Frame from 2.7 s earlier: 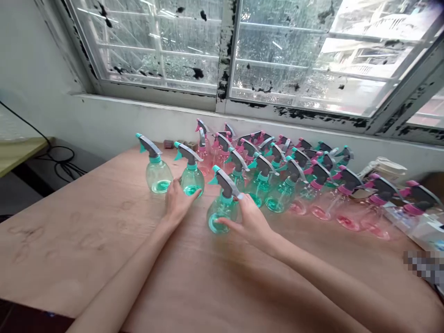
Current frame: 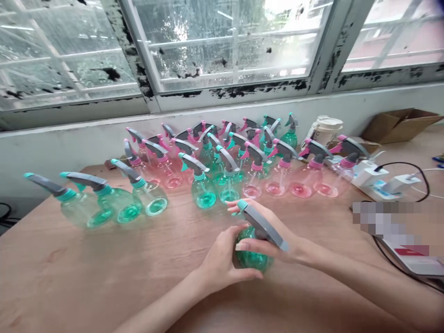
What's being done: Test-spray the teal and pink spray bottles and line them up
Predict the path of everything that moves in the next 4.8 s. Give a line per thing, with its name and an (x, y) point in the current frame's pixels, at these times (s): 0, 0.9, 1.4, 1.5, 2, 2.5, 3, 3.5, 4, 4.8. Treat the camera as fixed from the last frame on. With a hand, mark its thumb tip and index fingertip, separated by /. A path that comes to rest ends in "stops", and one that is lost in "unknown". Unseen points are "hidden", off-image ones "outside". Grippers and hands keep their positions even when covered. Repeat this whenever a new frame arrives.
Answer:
teal spray bottle with grey head: (255, 240) (262, 202) (263, 205) (263, 205) (262, 205) (262, 205) (261, 206) (262, 207) (264, 207) (263, 210)
left hand: (262, 282)/(249, 230) (241, 232)/(242, 218) stops
right hand: (237, 244)/(233, 215) (249, 197)/(252, 197) (251, 204)/(247, 192) (252, 205)/(246, 191) (250, 205)/(243, 191) (253, 200)/(256, 204) (253, 206)/(243, 190) (252, 204)/(243, 192) (255, 204)/(253, 205) (254, 207)/(249, 191)

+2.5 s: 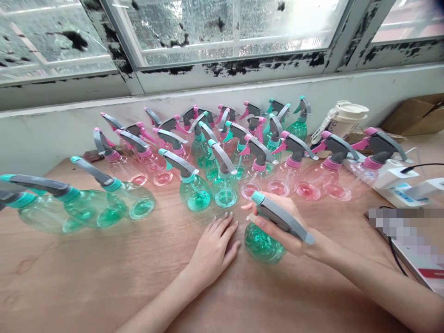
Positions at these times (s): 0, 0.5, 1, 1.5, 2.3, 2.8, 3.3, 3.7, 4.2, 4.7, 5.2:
teal spray bottle with grey head: (268, 231) (265, 231) (266, 230) (271, 236) (267, 234) (265, 236) (266, 235) (265, 233) (268, 234) (274, 239) (273, 239)
left hand: (238, 242)/(240, 225) (238, 242)/(241, 226) (238, 242)/(241, 224) (237, 241)/(241, 225) (238, 241)/(240, 225) (238, 243)/(240, 225) (238, 243)/(241, 225) (238, 242)/(241, 224) (237, 241)/(241, 225) (238, 241)/(242, 226) (250, 264)/(246, 226)
right hand: (254, 217)/(258, 222) (253, 223)/(241, 202) (253, 221)/(241, 203) (257, 222)/(254, 222) (255, 223)/(249, 202) (253, 222)/(242, 212) (250, 223)/(247, 219) (254, 220)/(243, 203) (254, 224)/(239, 202) (253, 219)/(260, 228) (255, 226)/(245, 208)

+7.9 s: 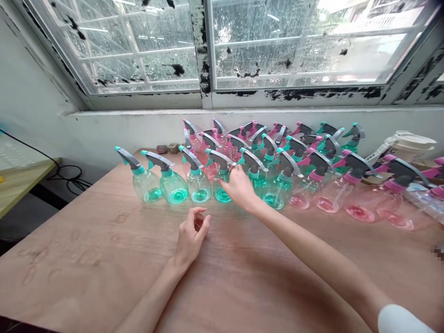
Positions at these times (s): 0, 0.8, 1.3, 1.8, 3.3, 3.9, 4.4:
teal spray bottle with grey head: (254, 174) (254, 174) (250, 183) (282, 243) (345, 217) stops
left hand: (208, 217)/(205, 213) (210, 216)/(207, 213) (210, 216)/(207, 213) (276, 279)/(268, 230) (290, 234)/(288, 218) stops
right hand: (220, 179)/(228, 169) (255, 183)/(261, 182) (243, 186)/(255, 179) (276, 258)/(289, 244) (324, 208)/(324, 195) (326, 211)/(324, 197) (326, 212)/(321, 194)

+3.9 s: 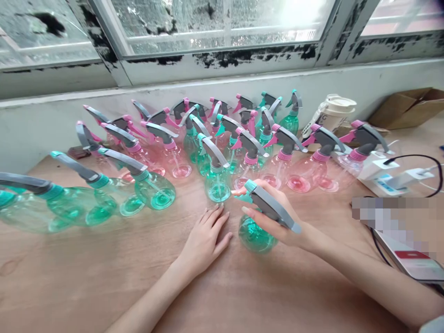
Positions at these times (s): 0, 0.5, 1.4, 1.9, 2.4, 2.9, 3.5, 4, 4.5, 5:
teal spray bottle with grey head: (261, 220) (260, 219) (266, 225) (268, 223) (269, 224) (267, 226) (270, 239) (270, 248) (264, 237) (267, 234)
right hand: (246, 213)/(243, 197) (246, 214)/(241, 195) (247, 212)/(243, 195) (248, 213)/(244, 197) (248, 212)/(244, 200) (249, 212)/(243, 196) (247, 213)/(248, 205) (250, 215)/(245, 202) (251, 216)/(243, 197) (249, 214)/(249, 209)

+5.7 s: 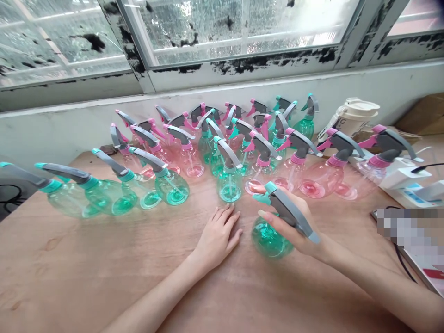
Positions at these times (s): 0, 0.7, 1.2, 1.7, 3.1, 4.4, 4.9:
teal spray bottle with grey head: (276, 224) (278, 230) (277, 227) (276, 227) (277, 230) (242, 230) (202, 199)
left hand: (241, 230)/(242, 215) (241, 230)/(241, 215) (242, 230)/(242, 215) (241, 230)/(241, 215) (241, 230)/(243, 215) (243, 278)/(227, 225) (197, 222)/(186, 200)
right hand: (262, 213)/(256, 193) (263, 215)/(263, 214) (263, 219)/(255, 198) (263, 217)/(257, 206) (264, 217)/(262, 215) (220, 226)/(217, 200) (181, 215)/(186, 193)

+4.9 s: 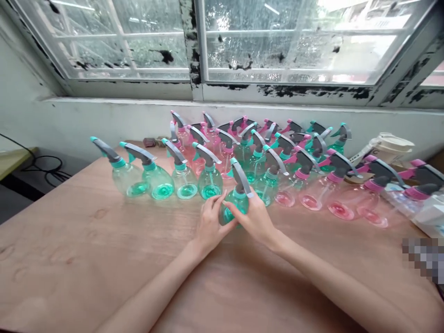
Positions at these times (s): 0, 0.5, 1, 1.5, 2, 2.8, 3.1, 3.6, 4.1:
teal spray bottle with grey head: (237, 196) (239, 183) (238, 177) stops
pale teal spray bottle with grey head: (268, 178) (268, 178) (268, 178) (268, 178) (273, 197) (286, 244) (286, 223) (303, 210) (307, 209)
left hand: (234, 216)/(228, 193) (229, 214)/(223, 194) (228, 214)/(225, 195) (230, 216)/(230, 201) (242, 224)/(239, 207) (289, 294)/(272, 226) (289, 265)/(276, 211) (273, 245)/(274, 219) (272, 245)/(273, 220)
right hand: (228, 203)/(233, 185) (228, 187)/(242, 176) (232, 187)/(248, 168) (272, 185)/(288, 175) (266, 205)/(281, 199) (279, 235)/(272, 216) (282, 211)/(271, 198) (293, 202)/(281, 189) (294, 194)/(301, 205)

